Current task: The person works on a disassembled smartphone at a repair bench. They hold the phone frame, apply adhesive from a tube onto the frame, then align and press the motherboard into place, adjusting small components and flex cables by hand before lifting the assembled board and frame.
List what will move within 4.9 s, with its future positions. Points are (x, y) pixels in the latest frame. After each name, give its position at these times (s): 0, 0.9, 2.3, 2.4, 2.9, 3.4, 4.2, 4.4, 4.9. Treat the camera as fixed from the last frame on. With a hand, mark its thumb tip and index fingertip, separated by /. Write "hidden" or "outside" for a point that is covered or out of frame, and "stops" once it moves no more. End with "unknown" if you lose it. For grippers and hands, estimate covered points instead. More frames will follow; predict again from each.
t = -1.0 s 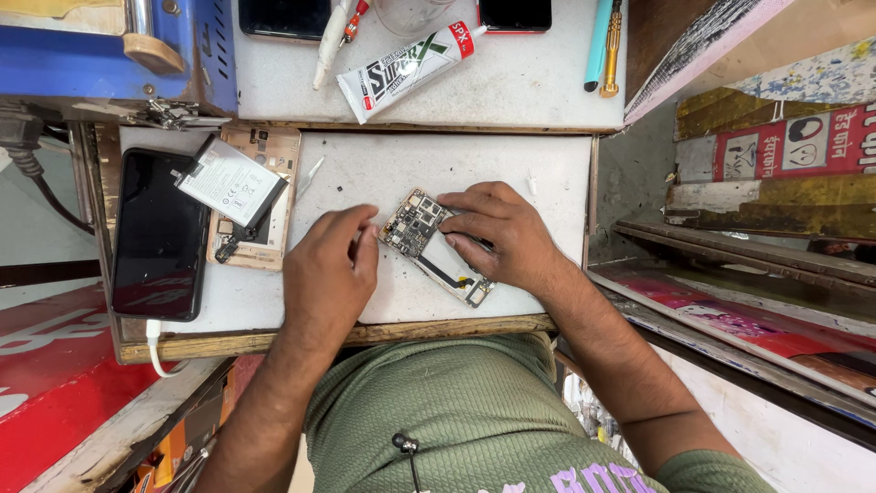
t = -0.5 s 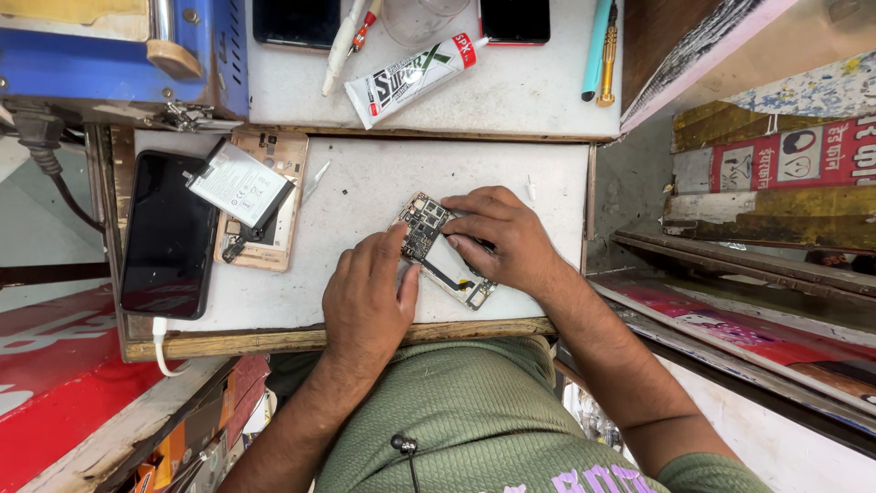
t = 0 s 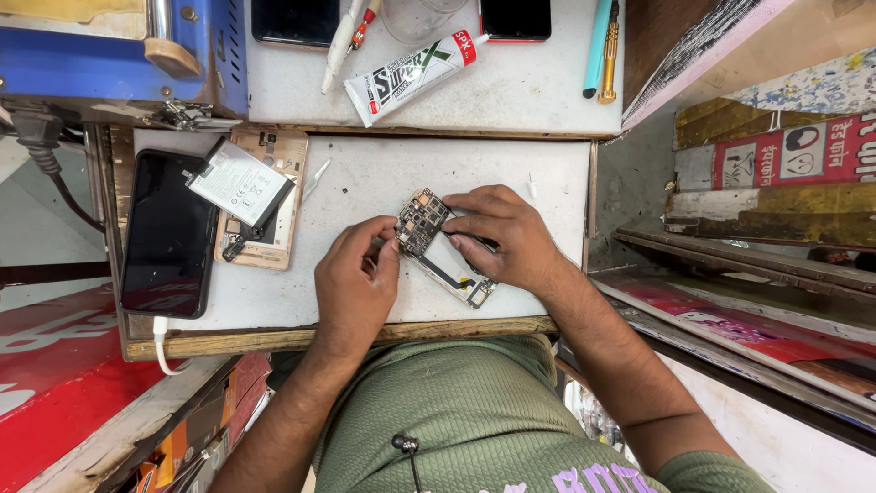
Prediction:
thin metal tweezers: (316, 181) (316, 181) (316, 181) (316, 181) (316, 181) (316, 181) (315, 164) (317, 158) hidden
left hand: (393, 245)/(392, 220) (390, 251)/(384, 223) (422, 254)/(402, 204) (416, 258)/(399, 206) (390, 231)/(387, 216) (382, 226)/(391, 212) (310, 205)/(305, 179) (310, 199)/(306, 167) (318, 207)/(312, 196)
right hand: (452, 245)/(447, 227) (455, 245)/(450, 229) (461, 228)/(453, 210) (460, 234)/(449, 216) (443, 253)/(434, 229) (437, 270)/(414, 224) (438, 260)/(408, 210) (440, 252)/(412, 214) (444, 240)/(418, 207)

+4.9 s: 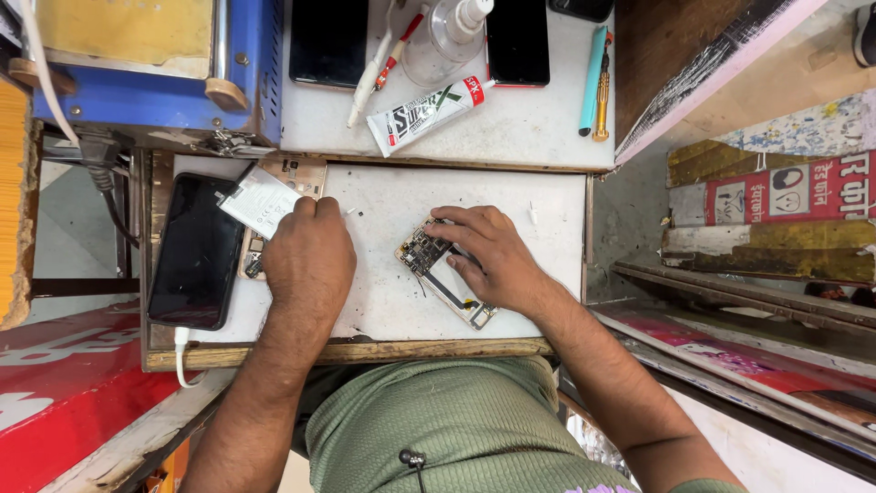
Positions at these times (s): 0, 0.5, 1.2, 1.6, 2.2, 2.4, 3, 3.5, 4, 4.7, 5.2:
thin metal tweezers: hidden hidden (391, 257) (390, 253) (389, 246) (389, 244) (397, 250) (397, 250) (395, 252) (332, 276) (332, 276)
left hand: (331, 230)/(326, 219) (365, 228)/(359, 205) (384, 260)/(379, 252) (390, 265)/(394, 245) (393, 257)/(385, 231) (376, 266)/(380, 239) (383, 274)/(387, 248) (387, 269)/(387, 247) (380, 267)/(383, 248) (433, 263)/(416, 231) (430, 268)/(411, 215)
right hand: (449, 264)/(426, 231) (454, 258)/(433, 228) (471, 254)/(444, 250) (471, 257)/(443, 250) (466, 257)/(434, 247) (468, 258)/(439, 252) (464, 258)/(439, 251) (442, 269)/(428, 248) (441, 276)/(426, 255) (478, 242)/(469, 218) (460, 325)/(465, 270)

